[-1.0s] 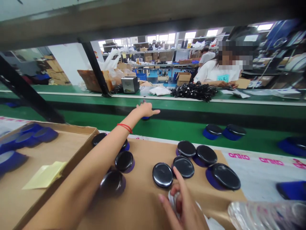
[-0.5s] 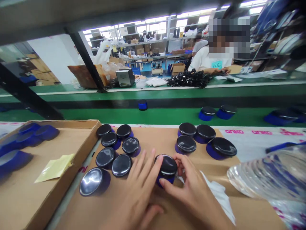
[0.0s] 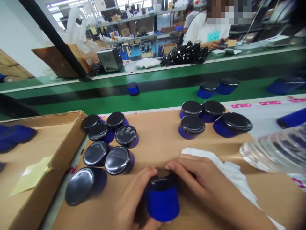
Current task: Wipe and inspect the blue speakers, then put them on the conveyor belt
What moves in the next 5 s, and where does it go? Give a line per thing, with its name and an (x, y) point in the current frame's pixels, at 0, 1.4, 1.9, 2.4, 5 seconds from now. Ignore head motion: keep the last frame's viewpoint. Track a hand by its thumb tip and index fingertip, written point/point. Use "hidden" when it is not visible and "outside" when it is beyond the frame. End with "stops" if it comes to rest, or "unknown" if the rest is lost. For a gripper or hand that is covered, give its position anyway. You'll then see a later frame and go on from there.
blue speaker with black top: (163, 197) (162, 206) (158, 209) (160, 208) (144, 216)
left hand: (161, 209)/(153, 171) (160, 210)/(157, 177) (172, 229)/(150, 175) (178, 227)/(154, 175) (125, 200)/(132, 180)
right hand: (168, 165)/(171, 178) (187, 153)/(181, 165) (169, 185)/(161, 183) (173, 179)/(171, 187) (186, 159)/(190, 173)

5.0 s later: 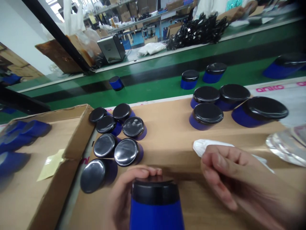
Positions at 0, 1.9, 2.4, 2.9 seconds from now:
blue speaker with black top: (156, 206) outside hidden outside

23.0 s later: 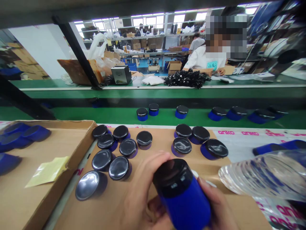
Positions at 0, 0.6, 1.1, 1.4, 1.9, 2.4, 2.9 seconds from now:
blue speaker with black top: (182, 194) (170, 173) (168, 180) (171, 180) (185, 172) (195, 164) (202, 170)
blue speaker with black top: (142, 114) (142, 114) (142, 114) (142, 114) (142, 114) (132, 115) (152, 126)
blue speaker with black top: (153, 109) (153, 109) (153, 109) (153, 109) (153, 109) (144, 108) (166, 125)
left hand: (176, 198)/(172, 157) (194, 225)/(174, 153) (151, 199)/(173, 162) (179, 212)/(178, 164) (157, 118)/(155, 121) (143, 112)/(141, 106) (167, 131)/(168, 121)
right hand: (193, 172)/(165, 163) (178, 175)/(173, 140) unknown

